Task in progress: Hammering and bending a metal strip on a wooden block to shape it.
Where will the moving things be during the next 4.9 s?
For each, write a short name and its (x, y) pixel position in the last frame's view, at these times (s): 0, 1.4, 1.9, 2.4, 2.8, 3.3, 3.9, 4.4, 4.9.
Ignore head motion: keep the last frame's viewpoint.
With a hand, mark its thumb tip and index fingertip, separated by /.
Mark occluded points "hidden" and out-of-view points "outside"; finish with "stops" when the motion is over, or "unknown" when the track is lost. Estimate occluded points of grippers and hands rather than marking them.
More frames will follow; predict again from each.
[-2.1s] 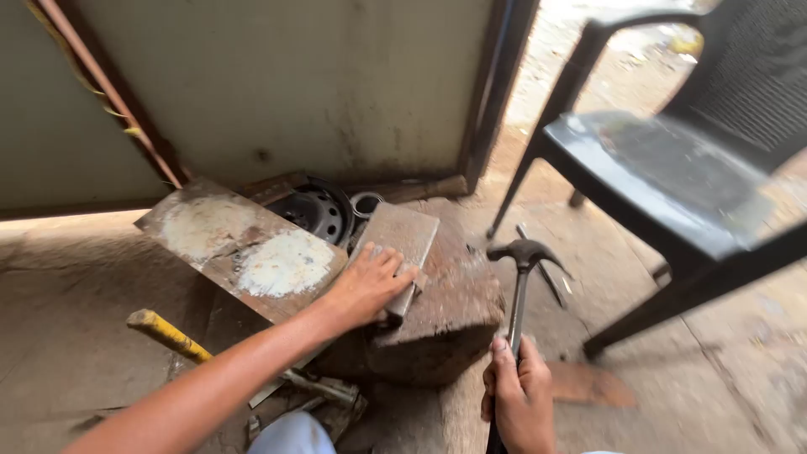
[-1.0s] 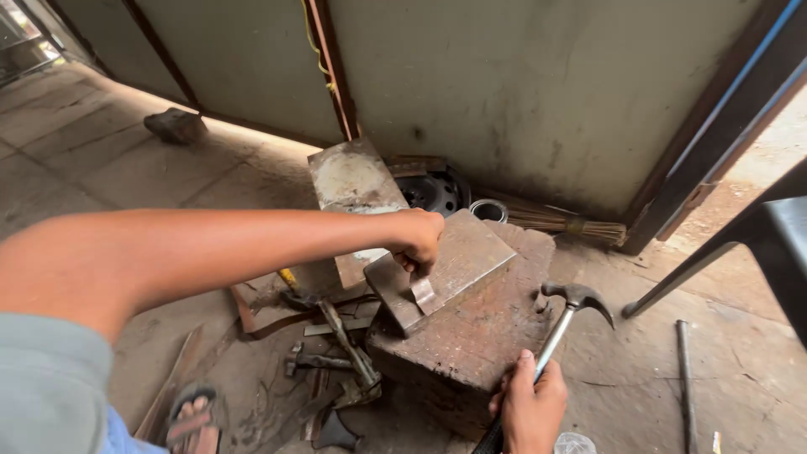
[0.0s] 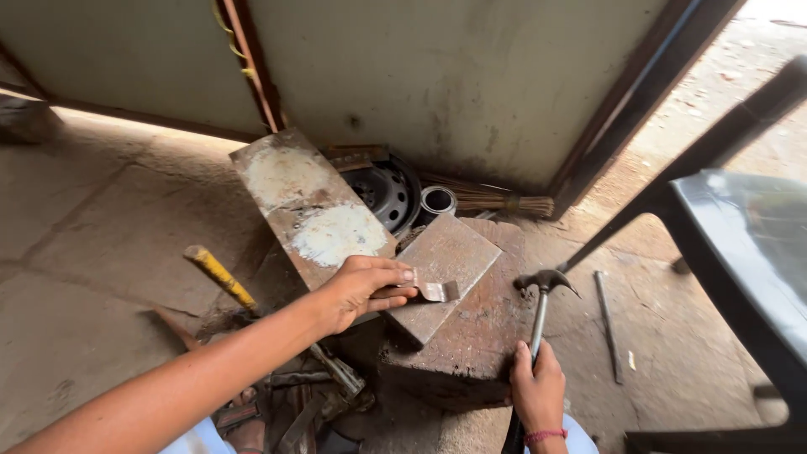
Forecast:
claw hammer with black grip: (537, 330) (485, 386) (500, 352) (479, 343) (483, 353) (509, 330) (490, 328) (474, 336) (470, 327)
bent metal strip: (429, 290) (464, 322) (444, 292) (429, 291) (423, 291) (438, 290) (452, 289) (445, 294) (454, 292)
left hand: (407, 273)/(411, 272) (470, 303)/(477, 294) (434, 259)/(433, 259) (408, 263)/(418, 261) (405, 270)/(415, 264) (413, 272)/(423, 271) (426, 270)/(436, 272) (430, 276)/(441, 276) (449, 273)/(439, 276)
right hand: (523, 343)/(524, 357) (473, 407)/(459, 425) (484, 378)/(483, 391) (466, 377)/(479, 381) (473, 386)/(488, 385) (483, 359)/(495, 362) (482, 362)/(499, 372) (481, 374)/(499, 379) (479, 366)/(495, 373)

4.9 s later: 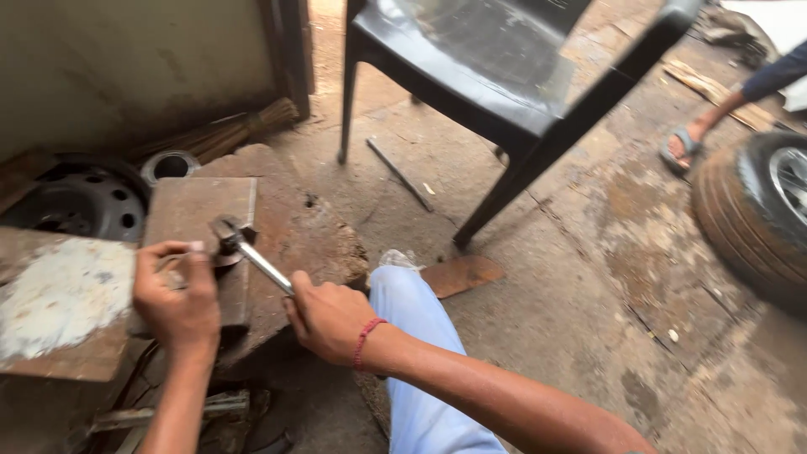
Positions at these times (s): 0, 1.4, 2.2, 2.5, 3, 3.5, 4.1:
claw hammer with black grip: (271, 274) (255, 283) (255, 283) (255, 283) (255, 283) (255, 283) (273, 275)
bent metal strip: (217, 259) (213, 249) (199, 254) (196, 256) (212, 256) (207, 261) (216, 269)
left hand: (194, 246)/(189, 256) (197, 251)/(181, 250) (191, 254)/(172, 256) (192, 257)/(171, 255) (198, 257)/(179, 256) (192, 259)/(178, 257) (214, 295)/(206, 291)
right hand: (287, 301)/(307, 294) (410, 226)/(385, 179) (376, 255)/(356, 205) (360, 244)/(339, 191) outside (115, 445)/(104, 160) (263, 320)/(279, 309)

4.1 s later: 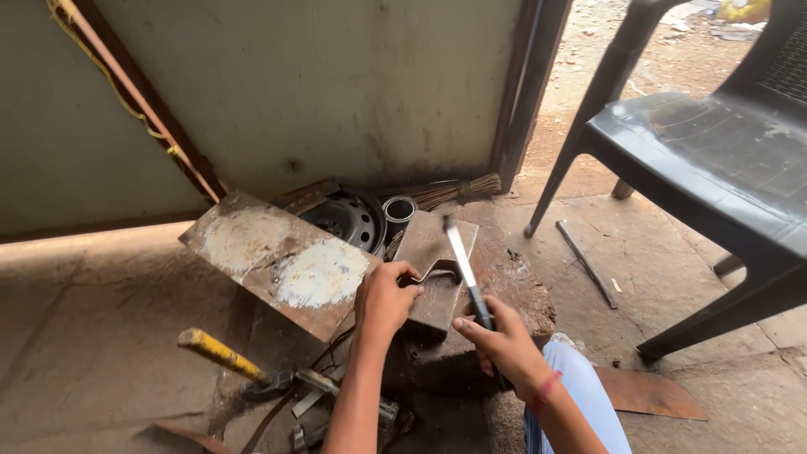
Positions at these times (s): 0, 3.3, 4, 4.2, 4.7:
claw hammer with black grip: (473, 288) hidden (498, 310) (509, 323) (532, 314)
bent metal strip: (431, 270) (398, 253) (397, 280) (420, 299) (414, 283)
left hand: (425, 289)/(419, 284) (408, 284)/(401, 279) (410, 309)/(401, 299) (405, 312)/(407, 294) (396, 308)/(400, 295)

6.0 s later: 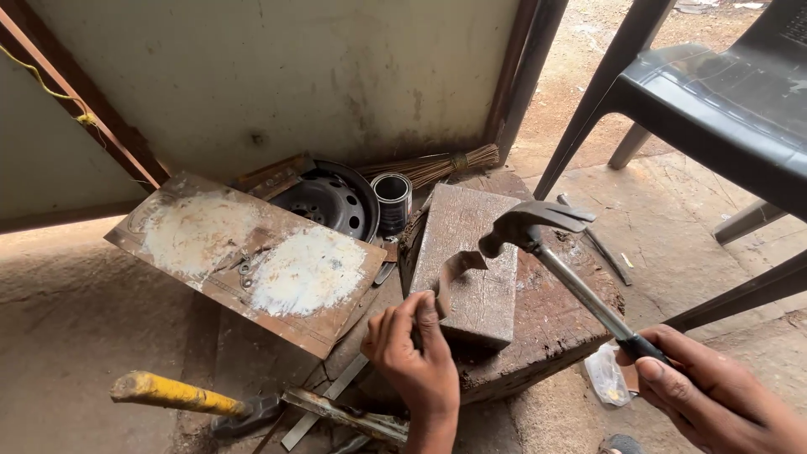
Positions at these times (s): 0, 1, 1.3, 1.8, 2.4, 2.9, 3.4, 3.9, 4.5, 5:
claw hammer with black grip: (593, 303) (571, 327) (580, 344) (661, 299) (589, 324) (614, 306) (598, 318) (599, 279) (595, 291) (581, 296)
bent metal strip: (450, 275) (475, 303) (465, 309) (468, 296) (460, 279) (438, 267) (452, 284) (474, 268) (489, 257) (504, 254)
left hand: (434, 301)/(432, 299) (436, 307)/(432, 287) (432, 303)/(430, 287) (430, 301)/(429, 285) (456, 303)/(446, 282) (420, 279)/(422, 317) (426, 279)/(417, 326) (465, 239)/(455, 277) (508, 206)/(495, 230) (510, 201)/(503, 232)
right hand: (648, 360)/(636, 361) (610, 392)/(613, 388) (631, 407)/(632, 397) (680, 387)/(685, 379) (641, 383)/(643, 394) (667, 381)/(664, 387) (652, 385)/(650, 385) (636, 371)/(630, 375) (621, 355)/(615, 374) (619, 343)/(605, 367)

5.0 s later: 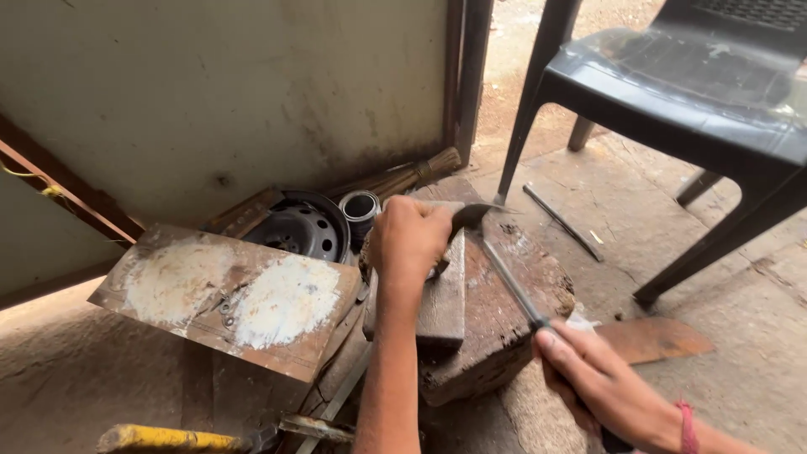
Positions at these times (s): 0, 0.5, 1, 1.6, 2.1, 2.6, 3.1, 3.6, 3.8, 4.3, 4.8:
claw hammer with black grip: (517, 290) (528, 291) (538, 290) (539, 283) (523, 325) (530, 330) (521, 290) (533, 265) (544, 268) (537, 275) (545, 275)
bent metal strip: (440, 264) (431, 255) (424, 270) (428, 280) (391, 288) (390, 334) (387, 299) (414, 260) (386, 259) (389, 266) (414, 290)
left hand: (437, 214)/(435, 244) (428, 232)/(422, 262) (386, 313)/(397, 293) (429, 309)/(407, 291) (394, 305)/(383, 294) (336, 312)/(358, 349) (393, 264)/(411, 301) (423, 220)/(426, 268) (379, 202)/(400, 250) (396, 231)/(409, 254) (379, 245)/(375, 241)
right hand: (554, 329)/(548, 352) (553, 331)/(545, 360) (565, 335)/(561, 363) (567, 339)/(570, 338) (556, 369)/(558, 370) (569, 382)/(575, 384) (563, 348)/(565, 337) (559, 315)/(568, 318) (578, 323)/(578, 312) (575, 333)/(585, 341) (581, 334)/(587, 340)

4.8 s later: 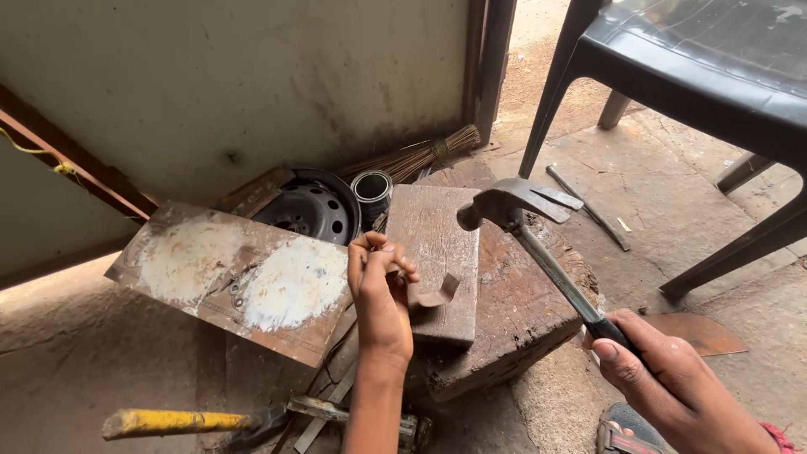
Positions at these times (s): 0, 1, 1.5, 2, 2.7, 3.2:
claw hammer with black grip: (565, 284) (546, 295) (523, 307) (531, 310) (527, 314) (483, 346)
bent metal strip: (426, 296) (369, 298) (376, 294) (387, 288) (384, 282) (424, 322)
left hand: (392, 250)/(388, 244) (364, 308)/(364, 310) (365, 304)/(367, 315) (381, 303)/(369, 276) (343, 298)/(356, 291) (373, 325)/(388, 323)
right hand: (600, 348)/(606, 355) (574, 353)/(577, 337) (571, 365)/(585, 340) (580, 365)/(590, 339) (570, 368)/(585, 342) (536, 357)/(531, 308)

